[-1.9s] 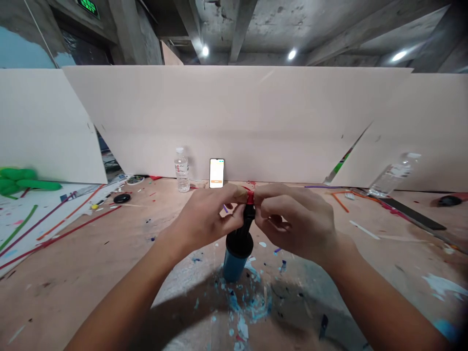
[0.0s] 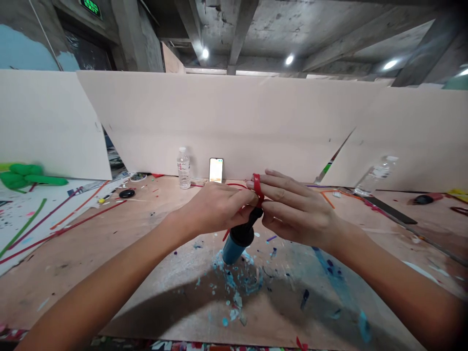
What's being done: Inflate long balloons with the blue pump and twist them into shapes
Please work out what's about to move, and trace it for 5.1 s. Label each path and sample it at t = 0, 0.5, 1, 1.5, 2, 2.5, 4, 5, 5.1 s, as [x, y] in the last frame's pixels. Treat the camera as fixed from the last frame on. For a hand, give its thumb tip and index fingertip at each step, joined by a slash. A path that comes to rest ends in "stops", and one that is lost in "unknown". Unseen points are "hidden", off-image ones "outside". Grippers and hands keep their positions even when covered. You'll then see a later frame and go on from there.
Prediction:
blue hand pump with black nozzle: [239, 239] [233, 225] [210, 227] [222, 259] [217, 268] [217, 240] [224, 228] [216, 244] [221, 231]
long red balloon: [257, 184] [243, 162] [210, 191] [215, 169] [204, 179] [211, 168] [222, 163] [219, 172] [221, 167]
left hand: [248, 205]/[250, 208] [238, 169]/[241, 173] [201, 167]/[198, 167] [219, 174]/[217, 176] [213, 189]/[210, 191] [212, 182]/[214, 187] [222, 178]/[221, 182] [219, 185]/[216, 186] [221, 183]/[219, 186]
right hand: [262, 212]/[255, 215] [242, 188]/[235, 180] unknown

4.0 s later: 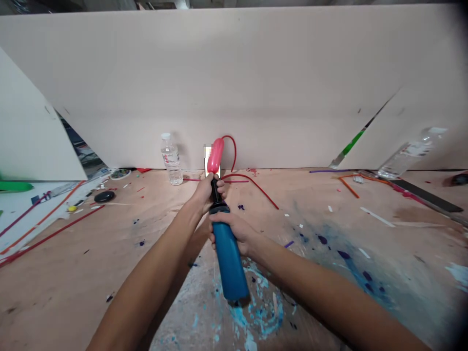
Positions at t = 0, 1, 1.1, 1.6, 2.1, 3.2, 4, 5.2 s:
blue hand pump with black nozzle: [225, 244] [217, 268] [223, 247] [223, 245] [221, 254] [225, 268] [231, 268] [203, 321]
long red balloon: [217, 152] [214, 163] [217, 157] [213, 153] [211, 153] [196, 23] [222, 83] [221, 87]
left hand: [219, 173]/[218, 178] [216, 181]/[211, 182] [218, 178]/[215, 182] [216, 174]/[212, 179] [216, 178]/[215, 183] [198, 147]/[203, 157] [221, 165]/[224, 173] [190, 166]/[191, 170]
right hand: [209, 217]/[209, 226] [203, 239]/[201, 250] [208, 224]/[208, 233] [210, 217]/[207, 232] [206, 229]/[206, 235] [203, 256]/[202, 233] [213, 244]/[212, 248] [183, 285]/[183, 291]

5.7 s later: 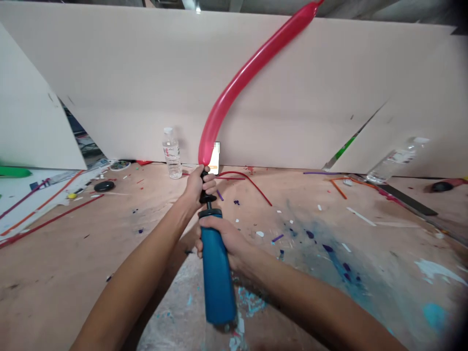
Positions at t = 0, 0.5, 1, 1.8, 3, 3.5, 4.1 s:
blue hand pump with black nozzle: [214, 252] [220, 251] [238, 229] [295, 220] stops
long red balloon: [245, 74] [232, 63] [270, 41] [309, 156] [342, 177] [301, 185] [317, 207]
left hand: [205, 165]/[206, 170] [213, 172]/[214, 181] [191, 164]/[190, 166] [225, 204]/[219, 213] [224, 207]/[217, 213] [224, 206]/[218, 216] [199, 172]/[198, 180]
right hand: [199, 227]/[198, 236] [204, 216]/[206, 229] [221, 201]/[219, 210] [266, 171]/[254, 170] [251, 185]/[259, 201] [252, 185]/[253, 197] [229, 216]/[222, 211]

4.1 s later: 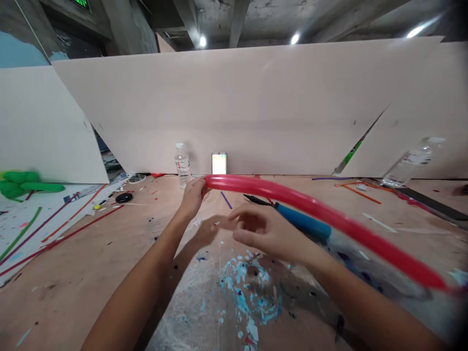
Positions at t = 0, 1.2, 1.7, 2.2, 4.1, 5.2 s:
long red balloon: [322, 211] [285, 274] [361, 219] [369, 236] [333, 222] [297, 216]
left hand: [209, 181]/[208, 188] [202, 176]/[204, 179] [202, 186]/[204, 187] [216, 197]/[218, 202] [214, 208]/[214, 218] [207, 208]/[202, 214]
right hand: [237, 218]/[231, 215] [210, 203]/[219, 214] [228, 203]/[223, 198] [238, 205]/[238, 206] [236, 222]/[237, 212] [235, 219]/[237, 212]

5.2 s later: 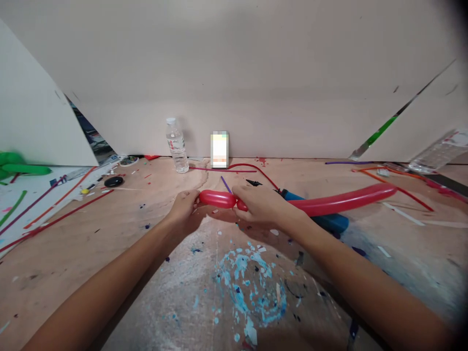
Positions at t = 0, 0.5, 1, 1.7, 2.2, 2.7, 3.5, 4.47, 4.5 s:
long red balloon: [311, 207] [296, 183] [298, 181] [284, 182] [275, 185] [271, 192] [274, 191] [282, 189] [284, 189]
left hand: [203, 196]/[196, 202] [198, 192]/[193, 197] [200, 188]/[204, 196] [226, 215]/[224, 223] [207, 234]/[215, 243] [197, 231]/[204, 239] [207, 234]/[217, 241] [225, 203]/[231, 198] [225, 201]/[231, 198]
right hand: [235, 209]/[237, 200] [239, 200]/[240, 202] [242, 199]/[242, 202] [231, 214]/[229, 214] [226, 222]/[226, 222] [224, 232]/[219, 219] [222, 232]/[226, 228] [229, 204]/[229, 206] [229, 204]/[229, 206]

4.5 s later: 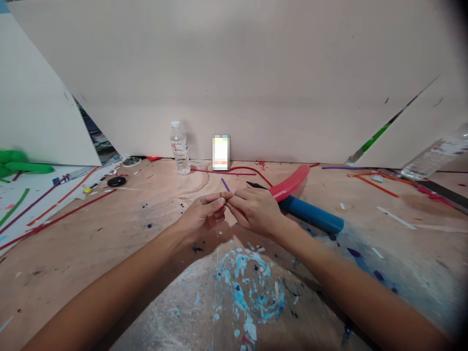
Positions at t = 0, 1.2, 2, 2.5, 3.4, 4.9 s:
long red balloon: [283, 190] [332, 189] [199, 89] [260, 92] [250, 89] [215, 85]
left hand: [228, 201]/[232, 198] [227, 223]/[225, 227] [227, 221]/[227, 218] [226, 222]/[229, 219] [231, 225]/[233, 219] [223, 202]/[228, 214]
right hand: [230, 204]/[231, 207] [235, 222]/[233, 215] [217, 210]/[216, 203] [216, 215]/[215, 209] [216, 215]/[215, 210] [217, 210]/[215, 210]

